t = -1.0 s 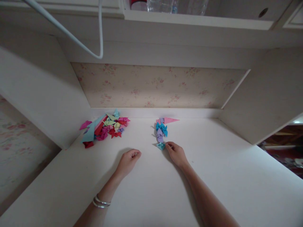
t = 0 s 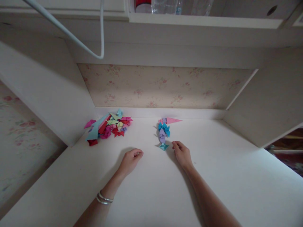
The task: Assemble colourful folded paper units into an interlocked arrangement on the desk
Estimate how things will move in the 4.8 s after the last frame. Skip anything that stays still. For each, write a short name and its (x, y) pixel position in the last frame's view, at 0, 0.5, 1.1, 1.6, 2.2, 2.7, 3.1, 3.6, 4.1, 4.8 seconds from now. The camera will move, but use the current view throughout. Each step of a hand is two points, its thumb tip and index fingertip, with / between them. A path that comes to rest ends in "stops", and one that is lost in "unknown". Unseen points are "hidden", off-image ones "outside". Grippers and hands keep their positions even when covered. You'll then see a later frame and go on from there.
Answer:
light green paper crane: (113, 120) (113, 120) (113, 120) (113, 120) (113, 119) (116, 119) (143, 148) (156, 158) (155, 166) (154, 174)
left hand: (142, 153)/(143, 155) (144, 154)/(145, 156) (143, 153)/(144, 155) (111, 128)/(112, 126) (112, 125)/(112, 123) (111, 121)/(112, 117) (138, 145)/(138, 143) (150, 152)/(147, 148) (153, 160)/(151, 157) (152, 161)/(153, 161)
right hand: (174, 142)/(171, 145) (177, 142)/(174, 145) (176, 153)/(172, 156) (175, 152)/(171, 156) (174, 152)/(171, 155) (175, 152)/(171, 156) (165, 154)/(162, 157) (161, 153)/(155, 158) (163, 152)/(153, 160) (157, 167)/(152, 162)

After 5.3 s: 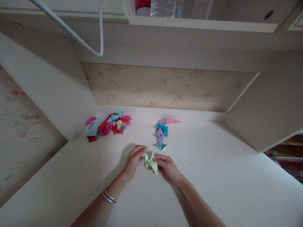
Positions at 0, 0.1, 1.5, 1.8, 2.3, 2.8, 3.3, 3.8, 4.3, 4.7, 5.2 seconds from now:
light green paper crane: (151, 163) (153, 157) (154, 156) (154, 156) (153, 155) (153, 153) (169, 138) (168, 138) stops
left hand: (145, 151)/(146, 150) (143, 149)/(145, 149) (150, 154)/(151, 155) (150, 154)/(151, 156) (147, 146)/(148, 150) (151, 146)/(150, 148) (170, 132)/(168, 135) unknown
right hand: (153, 159)/(151, 161) (156, 154)/(154, 157) (158, 152)/(156, 155) (158, 152)/(156, 155) (159, 153)/(156, 155) (161, 151)/(158, 154) (160, 150)/(157, 154) (156, 153)/(153, 155) (156, 153)/(153, 156) (156, 154)/(153, 157) (152, 158)/(151, 162)

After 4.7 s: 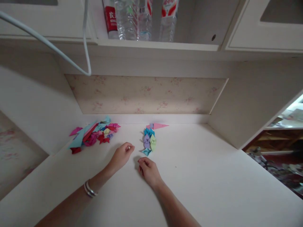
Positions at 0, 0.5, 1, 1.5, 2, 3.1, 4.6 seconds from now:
red folded paper boat: (105, 140) (105, 140) (105, 140) (100, 141) (130, 148) (130, 163) (130, 161)
left hand: (134, 146)/(133, 150) (123, 161)/(115, 170) (119, 164)/(115, 168) (121, 163)/(123, 168) (122, 162)/(120, 168) (123, 162)/(126, 163) (122, 161)/(126, 162)
right hand: (139, 160)/(137, 164) (135, 165)/(134, 169) (112, 143)/(111, 144) (101, 146)/(99, 143) (126, 150)/(126, 149) (133, 160)/(132, 164) (135, 159)/(133, 163)

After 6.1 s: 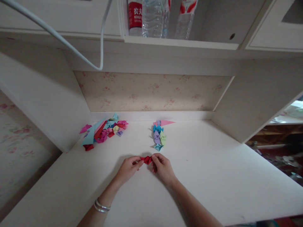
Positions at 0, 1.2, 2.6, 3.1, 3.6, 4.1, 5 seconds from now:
red folded paper boat: (147, 160) (168, 149) stops
purple folded paper boat: (120, 132) (120, 132) (120, 132) (122, 133) (137, 148) (152, 159) (153, 159)
left hand: (144, 161)/(145, 162) (144, 162)/(145, 165) (124, 137)/(121, 133) (119, 137)/(120, 137) (132, 150)/(129, 148) (149, 157)/(147, 155) (147, 157)/(146, 157)
right hand: (153, 155)/(151, 160) (174, 147)/(170, 149) unknown

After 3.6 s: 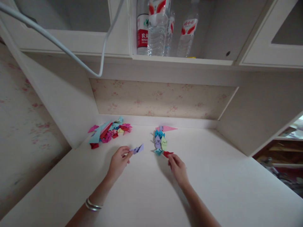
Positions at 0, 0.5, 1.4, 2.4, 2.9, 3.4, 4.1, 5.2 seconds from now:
purple folded paper boat: (137, 149) (151, 161) (151, 161) (151, 161) (150, 160) (151, 160) (159, 156) (159, 158)
left hand: (133, 151)/(130, 149) (147, 159)/(146, 158) (146, 158)/(145, 159) (146, 158)/(146, 159) (144, 157)/(145, 158) (145, 157)/(145, 159) (154, 155)/(155, 156) (153, 158)/(155, 157)

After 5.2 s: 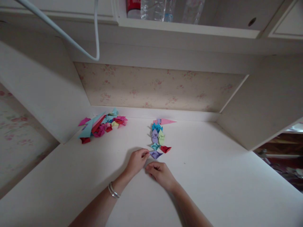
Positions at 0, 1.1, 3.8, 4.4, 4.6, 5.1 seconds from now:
red folded paper boat: (109, 129) (109, 129) (108, 131) (140, 158) (142, 157) (142, 155)
left hand: (149, 154)/(151, 153) (150, 154)/(151, 154) (138, 165)/(139, 167) (135, 152)/(138, 152) stops
right hand: (148, 168)/(149, 176) (148, 167)/(150, 176) (112, 137)/(111, 134) (146, 158)/(147, 158) (149, 156)/(150, 154) (146, 157)/(144, 159)

